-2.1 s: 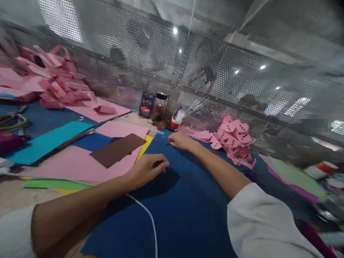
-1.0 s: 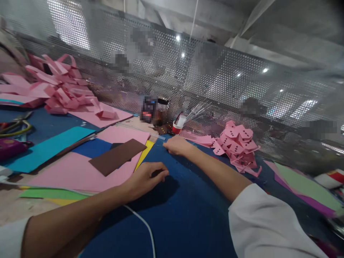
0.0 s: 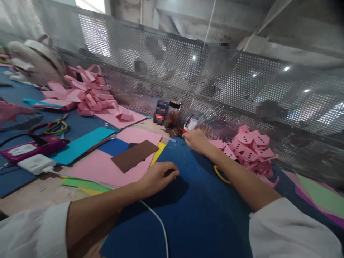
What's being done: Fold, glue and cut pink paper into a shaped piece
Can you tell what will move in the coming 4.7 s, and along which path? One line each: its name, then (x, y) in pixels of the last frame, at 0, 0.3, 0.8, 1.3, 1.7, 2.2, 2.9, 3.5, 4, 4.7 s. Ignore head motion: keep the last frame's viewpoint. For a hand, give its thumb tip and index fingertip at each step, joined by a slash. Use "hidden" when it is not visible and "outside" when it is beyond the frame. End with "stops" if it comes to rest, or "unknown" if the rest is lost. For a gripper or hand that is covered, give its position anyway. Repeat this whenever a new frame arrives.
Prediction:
left hand: (178, 172)/(178, 176) (167, 160)/(169, 158) (142, 158)/(140, 148) (142, 158)/(141, 149) (144, 161)/(144, 150) (143, 161)/(143, 151) (143, 163)/(141, 164) (142, 164)/(142, 165) (142, 164)/(143, 164) (140, 164)/(138, 166)
right hand: (185, 138)/(184, 138) (181, 147)/(182, 148) (139, 181)/(142, 172) (136, 186)/(141, 171) (145, 152)/(147, 150) (150, 141)/(152, 139) (150, 137)/(146, 134) (151, 130)/(152, 128) (157, 121)/(160, 120) (158, 123)/(157, 124)

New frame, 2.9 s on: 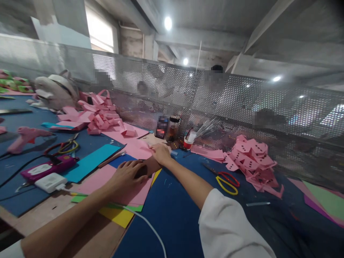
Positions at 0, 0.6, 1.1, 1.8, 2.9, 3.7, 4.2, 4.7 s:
pink paper sheet: (138, 149) (139, 147) (142, 149) (142, 144) (191, 140) (191, 206) (202, 208) (206, 222)
left hand: (147, 177)/(145, 178) (146, 178)/(146, 179) (146, 179)/(147, 179) (145, 178)/(143, 181) (149, 154)/(155, 152) (184, 185)/(183, 177) (177, 188)/(174, 159) (195, 252)/outside
right hand: (153, 151)/(149, 148) (153, 144)/(155, 142) (159, 136)/(162, 135) (160, 137)/(159, 138) (228, 108)/(223, 112) (216, 199)/(216, 187) (225, 196)/(220, 182) (221, 204)/(215, 192)

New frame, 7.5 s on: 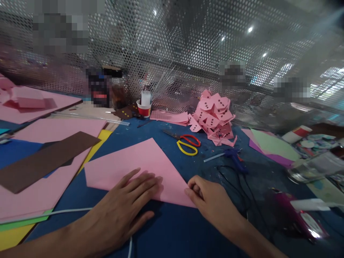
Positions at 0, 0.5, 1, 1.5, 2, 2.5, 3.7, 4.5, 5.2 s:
right hand: (189, 190)/(190, 194) (189, 189)/(189, 192) (196, 187)/(194, 190) (197, 204)/(194, 196) (198, 204)/(194, 195) (198, 205)/(196, 197) (199, 205)/(197, 198) (202, 203)/(200, 198) (202, 203)/(199, 198)

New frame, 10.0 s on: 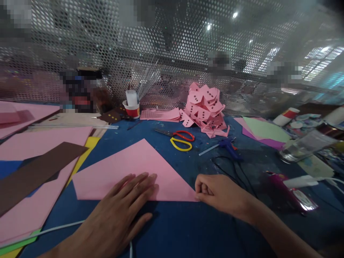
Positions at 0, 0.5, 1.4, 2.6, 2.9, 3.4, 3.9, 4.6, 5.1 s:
left hand: (152, 213)/(160, 188) (151, 214)/(158, 184) (151, 228)/(162, 200) (152, 233)/(165, 202) (152, 236)/(164, 203) (153, 243)/(164, 204) stops
right hand: (200, 195)/(199, 195) (200, 196)/(199, 195) (199, 196)/(200, 195) (195, 187)/(194, 188) (177, 214)/(165, 206) (177, 212)/(166, 206) (186, 209)/(186, 210) (199, 207)/(207, 216) (203, 191)/(205, 198)

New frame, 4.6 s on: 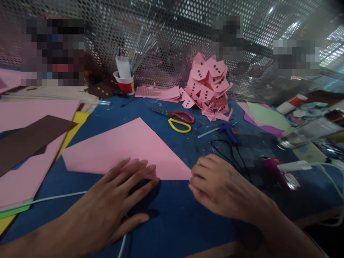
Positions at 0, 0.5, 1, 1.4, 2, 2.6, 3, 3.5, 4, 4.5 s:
left hand: (148, 213)/(160, 181) (148, 215)/(161, 182) (147, 214)/(160, 182) (147, 208)/(160, 182) (157, 176)/(156, 178) (152, 174)/(156, 175) (146, 175)/(153, 174) (138, 175)/(146, 171) (135, 175)/(142, 169) (132, 175)/(137, 168)
right hand: (193, 184)/(201, 193) (199, 171)/(200, 177) (204, 177)/(196, 177) (192, 175)/(189, 174) (183, 177)/(182, 177) stops

